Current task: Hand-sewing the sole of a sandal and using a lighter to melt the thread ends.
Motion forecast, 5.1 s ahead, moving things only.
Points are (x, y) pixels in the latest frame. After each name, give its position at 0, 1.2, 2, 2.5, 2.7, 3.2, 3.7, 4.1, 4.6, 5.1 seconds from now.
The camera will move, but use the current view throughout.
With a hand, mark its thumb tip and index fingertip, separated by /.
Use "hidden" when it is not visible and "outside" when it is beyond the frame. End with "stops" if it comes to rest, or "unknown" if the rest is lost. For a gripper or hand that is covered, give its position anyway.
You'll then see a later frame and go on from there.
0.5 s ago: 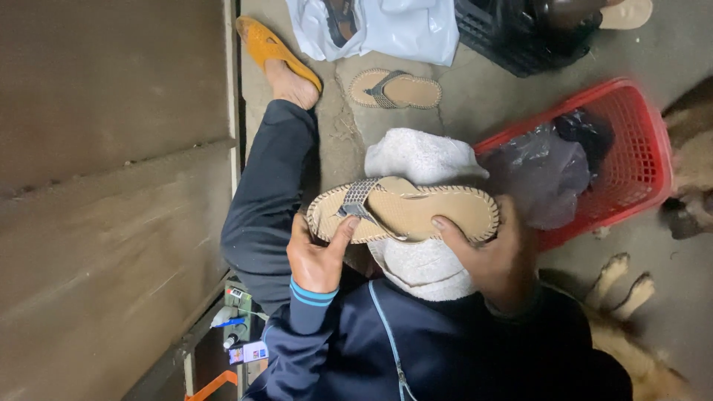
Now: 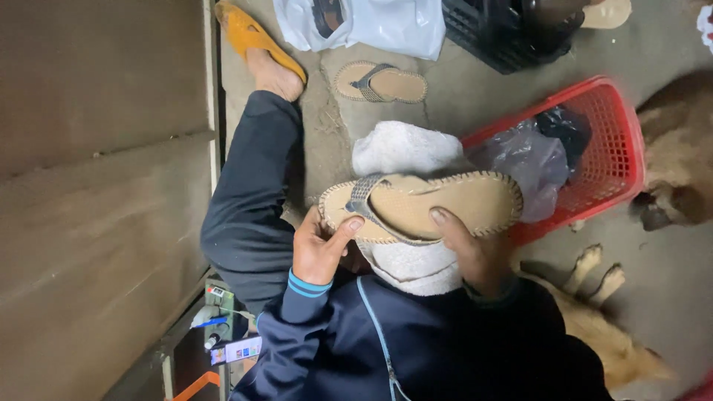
tan flip-flop sandal with stitched edge: (420, 208) (436, 205) (436, 206) (435, 207) (434, 208) (422, 218) (412, 217) (411, 218) (396, 253) (369, 276)
thin sewing awl: hidden (388, 210) (398, 211) (399, 212) (405, 216) (412, 225) (405, 228) (401, 229) (386, 266) (360, 284)
left hand: (362, 214)/(341, 222) (373, 244)/(377, 217) (381, 243)/(389, 217) (383, 242)/(389, 216) (388, 245)/(397, 220) (393, 256)/(401, 229) (387, 258)/(394, 233) (383, 257)/(390, 237) (368, 305)/(377, 283) (348, 326)/(350, 304)
right hand: (428, 208)/(456, 184) (447, 211)/(470, 175) (446, 214)/(472, 178) (445, 216)/(467, 183) (441, 219)/(473, 184) (448, 237)/(460, 219) (435, 237)/(436, 227) (431, 241)/(436, 222) (409, 272)/(414, 252) (380, 291)/(384, 268)

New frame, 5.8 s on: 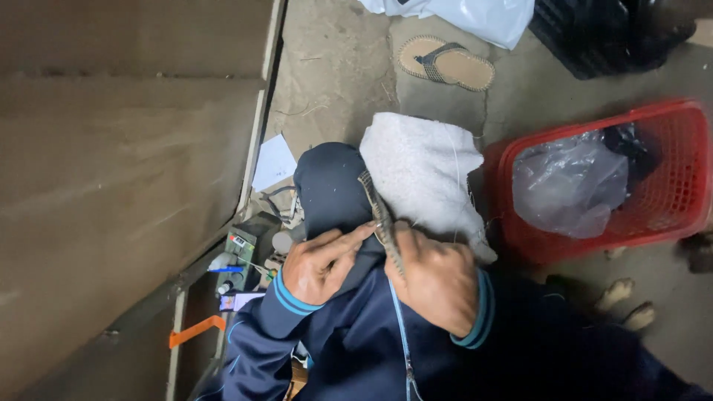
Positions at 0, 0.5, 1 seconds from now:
tan flip-flop sandal with stitched edge: (381, 221) (383, 217) (394, 202)
left hand: (352, 247)/(369, 226) (366, 237)/(379, 218) (375, 312)/(421, 294)
right hand: (387, 247)/(397, 225) (387, 255)/(403, 220) (400, 228)/(404, 203)

